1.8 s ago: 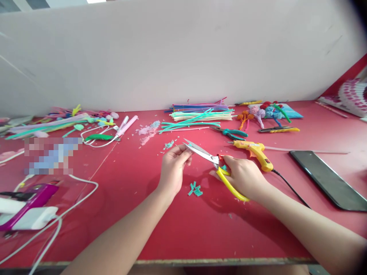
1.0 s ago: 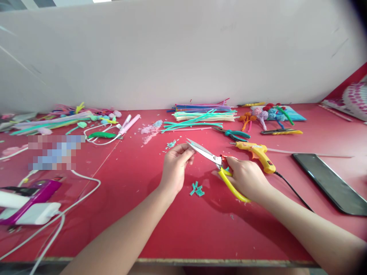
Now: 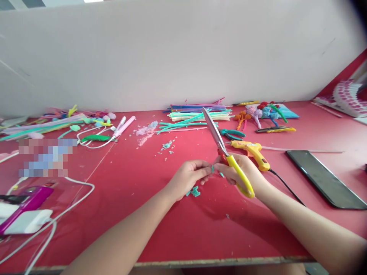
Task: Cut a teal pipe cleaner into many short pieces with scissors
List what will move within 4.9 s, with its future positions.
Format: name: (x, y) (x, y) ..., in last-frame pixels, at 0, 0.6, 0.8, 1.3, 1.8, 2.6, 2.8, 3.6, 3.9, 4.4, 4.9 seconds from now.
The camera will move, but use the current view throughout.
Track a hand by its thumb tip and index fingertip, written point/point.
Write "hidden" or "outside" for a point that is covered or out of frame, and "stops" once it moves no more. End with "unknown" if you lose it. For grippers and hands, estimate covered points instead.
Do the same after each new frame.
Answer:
scissors with yellow and red handles: (224, 152) (218, 158) (216, 159) (214, 161) (215, 162) (215, 160) (220, 158) (218, 157) (215, 161) stops
short teal pipe cleaner piece: (213, 169) (205, 161) (191, 150) (185, 145) (185, 144) (186, 144) (202, 155) (200, 156) (186, 147) stops
left hand: (212, 168)/(214, 175) (206, 165)/(206, 166) (193, 154)/(193, 153) (188, 151)/(189, 150) (188, 150)/(189, 149) (190, 152)/(190, 150) (201, 160)/(203, 160) (202, 160)/(201, 161) (188, 152)/(188, 150) stops
right hand: (219, 168)/(219, 171) (216, 169)/(226, 172) stops

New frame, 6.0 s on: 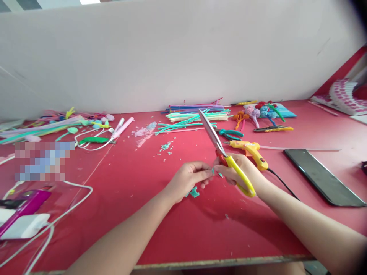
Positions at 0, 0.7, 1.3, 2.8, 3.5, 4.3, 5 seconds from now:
scissors with yellow and red handles: (223, 153) (215, 160) (214, 161) (222, 152) (225, 150) (224, 151) (214, 164)
short teal pipe cleaner piece: (213, 170) (192, 153) (182, 148) (206, 162) (217, 166) hidden hidden
short teal pipe cleaner piece: hidden hidden hidden hidden hidden (191, 185) (208, 175)
left hand: (212, 172)/(213, 178) (195, 157)/(196, 157) (185, 153)/(189, 153) (206, 165)/(209, 170) (210, 171)/(210, 177) (187, 183)/(195, 186) (208, 176)/(209, 175)
right hand: (218, 170)/(217, 171) (213, 172)/(224, 170) (213, 172)/(224, 168) (217, 166)/(218, 168) (222, 163)/(226, 169) (227, 157)/(235, 162) (215, 175)/(220, 179)

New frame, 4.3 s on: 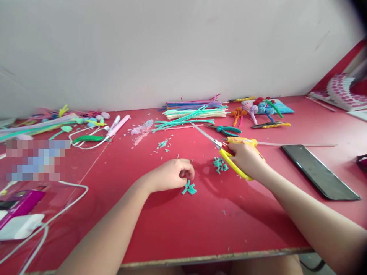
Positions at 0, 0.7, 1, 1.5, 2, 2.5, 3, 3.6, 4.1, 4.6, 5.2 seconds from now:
scissors with yellow and red handles: (221, 147) (211, 161) (211, 160) (213, 157) (211, 159) (211, 159) (211, 158) (219, 154) (216, 157) (211, 158) (211, 159)
short teal pipe cleaner piece: (188, 183) (206, 172) (209, 172) (187, 148) (180, 143) (180, 143) (179, 142) (208, 168) (208, 171) (182, 145) (179, 144)
left hand: (184, 181)/(192, 183) (205, 173)/(206, 172) (208, 174)/(209, 176) (190, 152)/(190, 153) (183, 149)/(184, 148) (183, 148)/(185, 147) (182, 148)/(185, 147) (207, 168)/(208, 175) (210, 173)/(210, 176) (185, 150)/(186, 150) (182, 148)/(184, 147)
right hand: (224, 153)/(232, 159) (212, 172)/(217, 176) (211, 171)/(221, 173) (211, 169)/(221, 168) (210, 169)/(220, 167) (210, 169)/(220, 167) (211, 168)/(222, 168) (214, 168)/(214, 169) (213, 170)/(218, 173) (210, 171)/(221, 168) (210, 170)/(221, 169)

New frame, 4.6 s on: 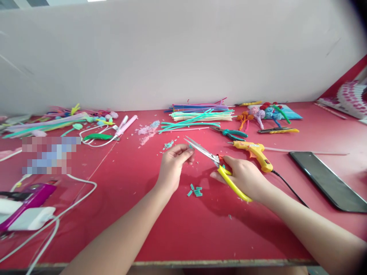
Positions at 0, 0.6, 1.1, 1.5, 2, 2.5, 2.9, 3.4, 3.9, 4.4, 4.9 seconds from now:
scissors with yellow and red handles: (217, 160) (217, 162) (217, 162) (218, 163) (231, 150) (222, 159) (217, 161) (217, 162) (218, 162) (230, 152) (226, 157)
short teal pipe cleaner piece: (190, 147) (188, 145) (188, 144) (189, 143) (215, 166) (210, 162) (188, 146) (187, 144) (187, 144) (212, 164) (217, 172)
left hand: (193, 151)/(194, 151) (191, 150)/(192, 148) (191, 149)/(192, 148) (191, 150)/(192, 149) (214, 167)/(217, 174) (211, 166)/(211, 168) (191, 151)/(191, 150) (190, 150)/(191, 149) (190, 150)/(191, 148) (212, 167)/(213, 170) (205, 162)/(205, 168)
right hand: (217, 173)/(228, 172) (217, 172)/(227, 172) (217, 172)/(229, 173) (216, 172)/(229, 175) (223, 167)/(220, 169) (219, 170)/(228, 174) (216, 174)/(227, 173) (217, 173)/(227, 173) (218, 172)/(230, 173) (222, 167)/(220, 167) (222, 171)/(224, 173)

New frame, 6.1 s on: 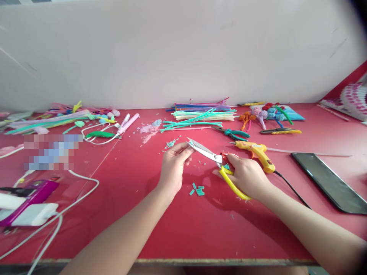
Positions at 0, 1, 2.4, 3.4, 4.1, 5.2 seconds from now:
scissors with yellow and red handles: (220, 160) (222, 160) (231, 158) (237, 146) (227, 158) (222, 160)
short teal pipe cleaner piece: (191, 143) (192, 144) (219, 171) hidden hidden hidden
left hand: (193, 150)/(195, 149) (194, 149)/(195, 150) (220, 171)/(217, 178) (198, 162)/(201, 163) (209, 176)/(209, 180) (199, 152)/(198, 152)
right hand: (219, 170)/(229, 169) (221, 169)/(234, 172) (223, 170)/(225, 173) (237, 154)/(240, 159) (227, 168)/(230, 172) (219, 171)/(230, 170)

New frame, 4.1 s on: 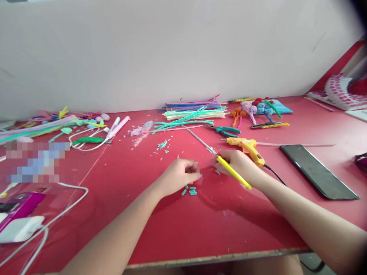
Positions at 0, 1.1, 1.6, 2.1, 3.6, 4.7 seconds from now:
scissors with yellow and red handles: (217, 156) (212, 158) (209, 159) (209, 160) (217, 156) (211, 158)
short teal pipe cleaner piece: hidden (185, 148) (179, 144) (178, 144) (209, 169) (178, 144)
left hand: (199, 175)/(199, 179) (187, 152)/(187, 153) (181, 151)/(183, 150) (181, 150)/(183, 149) (209, 171)/(209, 174) (182, 149)/(183, 149)
right hand: (217, 166)/(221, 170) (209, 170)/(220, 167) (208, 169)/(219, 168) (208, 169)/(219, 167) (213, 170)/(215, 172) (208, 171)/(221, 168)

